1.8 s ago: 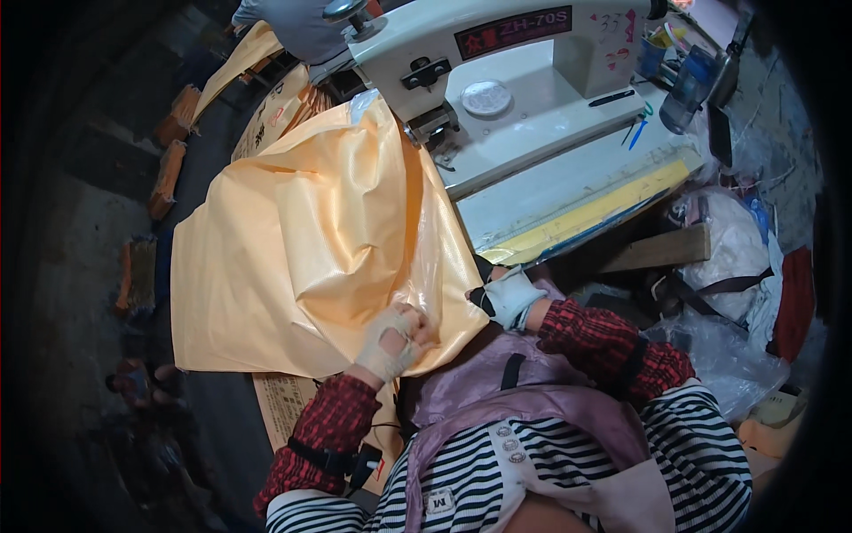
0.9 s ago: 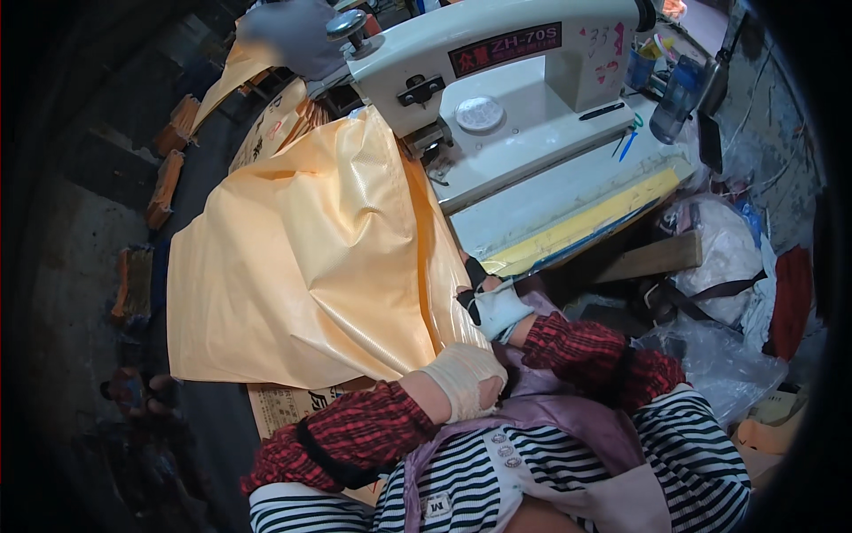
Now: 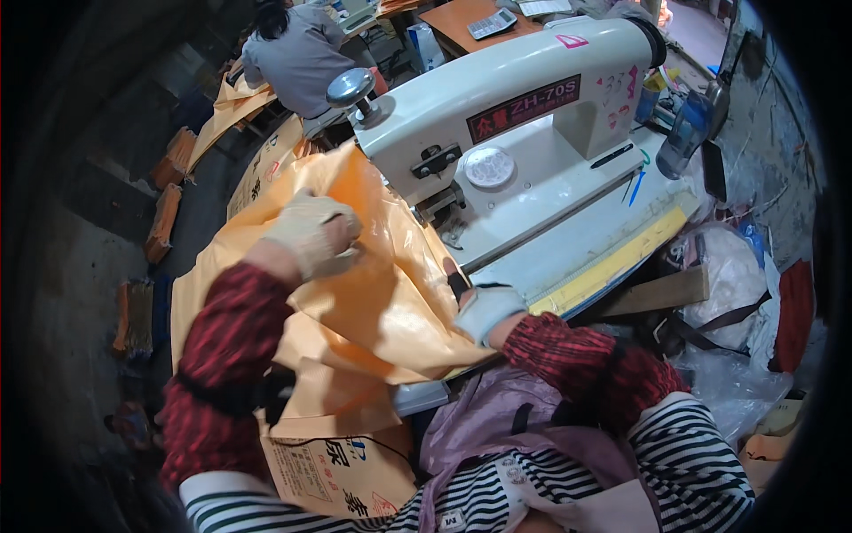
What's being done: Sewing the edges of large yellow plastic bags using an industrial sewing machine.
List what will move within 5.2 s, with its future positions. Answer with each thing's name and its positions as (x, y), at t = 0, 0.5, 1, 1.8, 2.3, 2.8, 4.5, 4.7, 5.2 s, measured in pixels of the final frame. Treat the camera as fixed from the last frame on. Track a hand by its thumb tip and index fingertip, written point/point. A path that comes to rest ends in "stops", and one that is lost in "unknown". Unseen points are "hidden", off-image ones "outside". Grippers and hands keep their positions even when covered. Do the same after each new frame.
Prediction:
yellow printed plastic bag: (357, 280) (350, 304) (354, 307) (364, 298) (364, 299) (360, 298) (232, 338) (230, 354) (154, 347)
left hand: (358, 254)/(340, 246) (505, 419)/(496, 431) (436, 340)/(428, 319) (457, 311)/(445, 313) (460, 326)/(460, 321) (471, 332)/(472, 325) (261, 350)/(280, 347) (197, 308)/(204, 303) (161, 380)/(167, 378)
right hand: (461, 314)/(455, 259) (448, 286)/(443, 245) (487, 373)/(474, 366) (491, 374)/(489, 358) (489, 376)/(480, 337) (473, 310)/(468, 297) (467, 325)/(453, 295) (488, 372)/(464, 333) (451, 341)/(445, 328)

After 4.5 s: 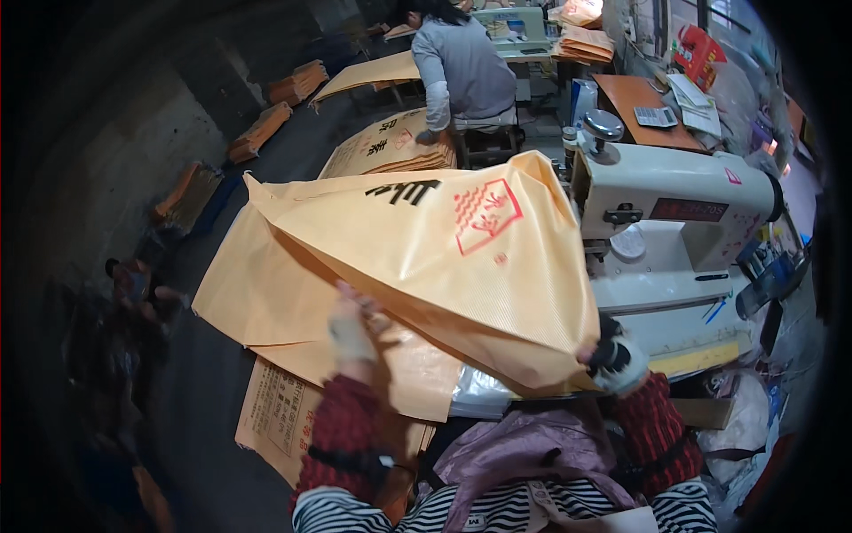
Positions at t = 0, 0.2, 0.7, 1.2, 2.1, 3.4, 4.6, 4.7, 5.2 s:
yellow printed plastic bag: (446, 260) (395, 269) (294, 213) (318, 321) (361, 336) (315, 447) (322, 418) stops
yellow printed plastic bag: (280, 300) (280, 300) (280, 300) (280, 300) (280, 300) (280, 300) (280, 300) (280, 300) (357, 264)
left hand: (351, 289)/(367, 296) (301, 216)/(306, 216) (220, 261)/(225, 262) (245, 406)/(239, 405) (295, 412)/(304, 409) outside (488, 333)/(476, 313) (498, 321)/(488, 317) (423, 291)/(429, 297)
right hand: (579, 355)/(574, 326) (577, 402)/(567, 363) (537, 367)/(535, 354) (517, 346)/(512, 330) (561, 332)/(559, 330) (415, 419)/(425, 412) (493, 447)/(490, 442) (493, 432)/(487, 429) (483, 317)/(490, 316)

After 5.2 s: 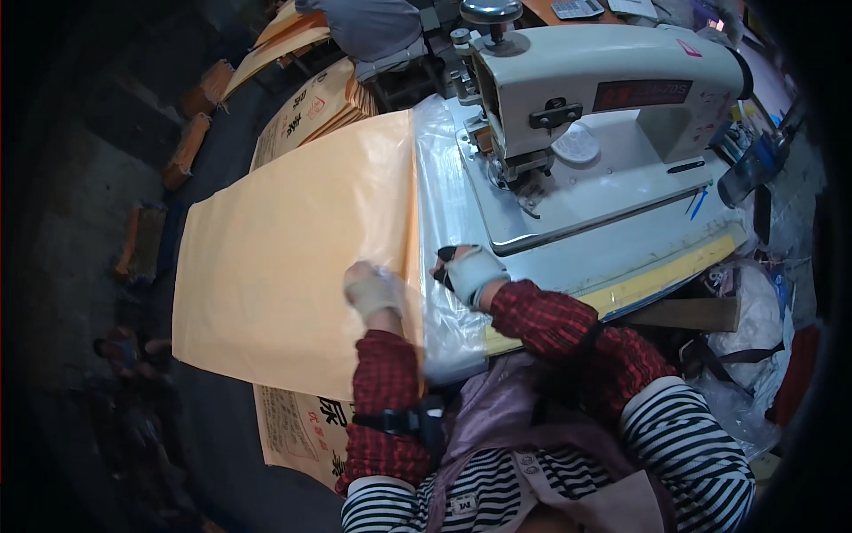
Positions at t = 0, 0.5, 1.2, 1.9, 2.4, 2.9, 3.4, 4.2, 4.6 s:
yellow printed plastic bag: (300, 253) (309, 329) (277, 377) (200, 446) (223, 494) outside (229, 515) (406, 360) (456, 301)
left hand: (364, 263)/(371, 267) (356, 389)/(337, 383) (215, 427)/(225, 429) (255, 500)/(248, 493) (318, 405)/(292, 395) (253, 501)/(253, 467) (236, 485)/(235, 460) (375, 138)/(380, 142) (423, 155)/(419, 161)
right hand: (433, 273)/(443, 269) (401, 442)/(405, 426) (418, 317)/(406, 306) (351, 209)/(346, 195) (509, 321)/(500, 308) (471, 342)/(456, 331) (502, 339)/(492, 334) (553, 399)/(552, 390) (573, 371)/(566, 353)

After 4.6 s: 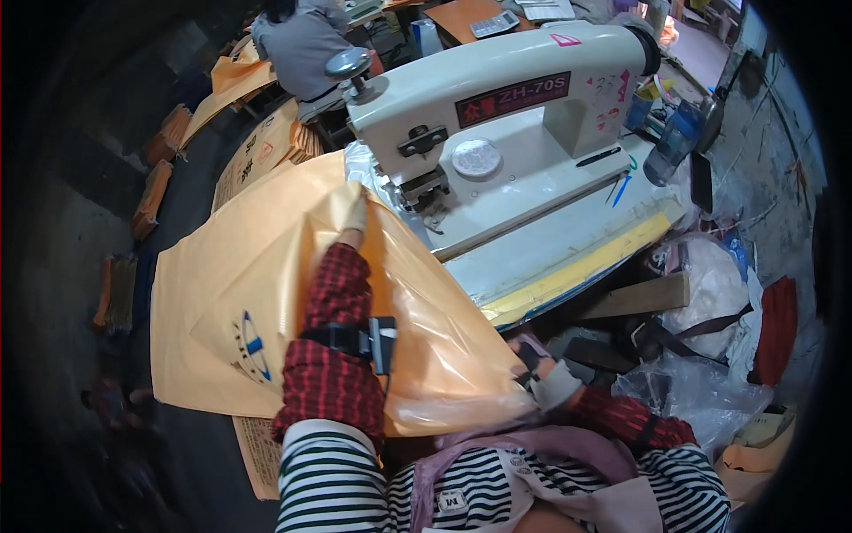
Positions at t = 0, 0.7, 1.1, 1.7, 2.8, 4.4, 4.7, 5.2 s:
yellow printed plastic bag: (359, 306) (312, 268) (323, 298) (320, 300) (318, 273) (330, 276) stops
left hand: (360, 188)/(359, 194) (362, 368)/(352, 367) (438, 384)/(427, 371) (446, 455)/(437, 447) (481, 433)/(475, 423) (430, 352)/(430, 353) (420, 342)/(414, 338) (456, 329)/(454, 323)
right hand: (511, 370)/(504, 354) (451, 299)/(430, 247) (441, 298)/(437, 279) (450, 307)/(441, 264) (429, 274)/(431, 262) (440, 300)/(444, 278) (474, 366)/(450, 368) (479, 369)/(465, 366)

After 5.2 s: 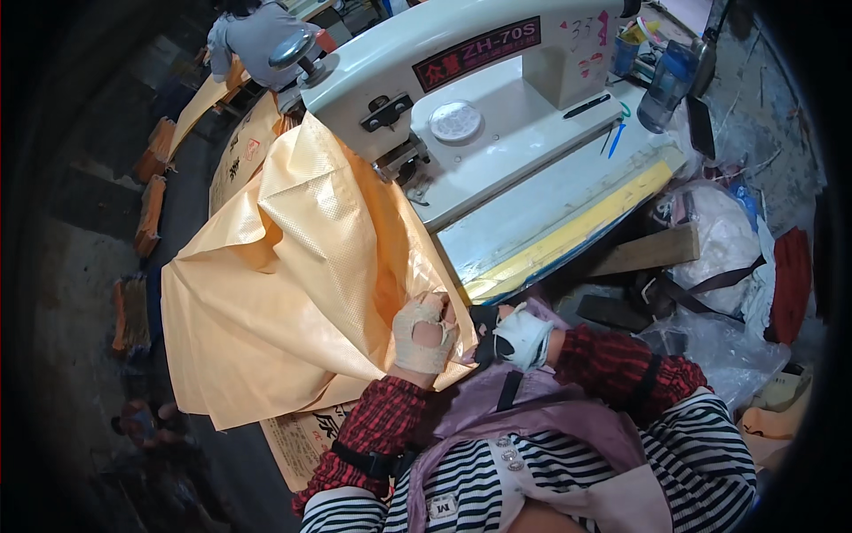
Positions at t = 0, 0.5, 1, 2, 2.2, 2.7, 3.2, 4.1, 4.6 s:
yellow printed plastic bag: (319, 266) (319, 262) (293, 215) (254, 265) (209, 256) (245, 317) (290, 348) (282, 373) (319, 457)
left hand: (451, 306)/(448, 300) (492, 376)/(466, 367) (434, 309)/(424, 299) (189, 303)/(203, 295) (106, 249)/(114, 241) (237, 391)/(234, 389) (254, 397)/(242, 401) (389, 485)/(385, 482) (427, 526)/(428, 528)
right hand: (482, 344)/(467, 342) (462, 330)/(474, 322) (436, 266)/(443, 262) (402, 289)/(382, 253) (410, 301)/(396, 276) (417, 400)/(407, 386) (345, 301)/(331, 259) (416, 284)/(429, 273) (377, 388)/(390, 379)

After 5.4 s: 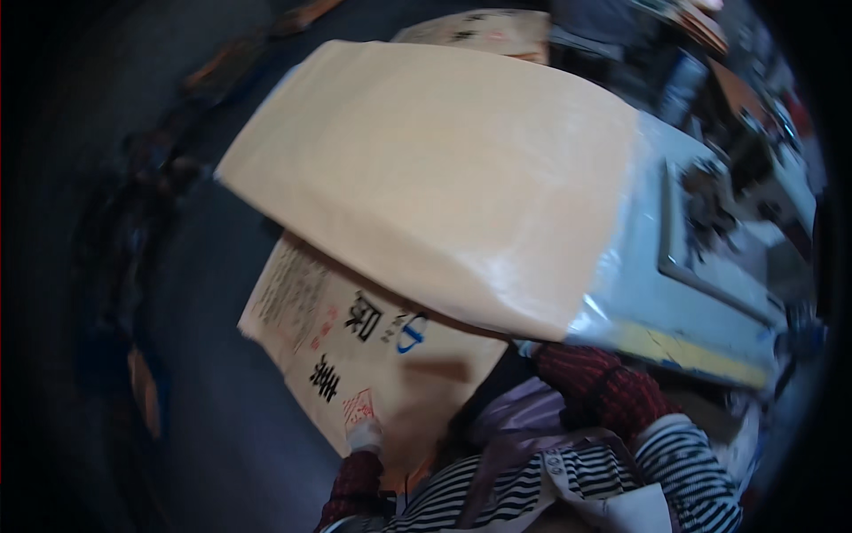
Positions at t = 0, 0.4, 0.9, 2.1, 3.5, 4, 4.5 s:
yellow printed plastic bag: (366, 353) (365, 330) stops
yellow printed plastic bag: (433, 180) (433, 180) (445, 149) (425, 212) (431, 239) (450, 254) (457, 257)
left hand: (378, 427)/(372, 423) (628, 274)/(625, 244) (580, 221)/(580, 230) (371, 330)/(364, 325) (361, 360)/(345, 348) (288, 363)/(311, 337) (271, 364)/(287, 355)
right hand: (506, 332)/(505, 327) (569, 389)/(564, 385) (620, 271)/(628, 258) (608, 278)/(599, 261) (621, 324)/(622, 310) (642, 332)/(641, 318) (653, 333)/(651, 323)

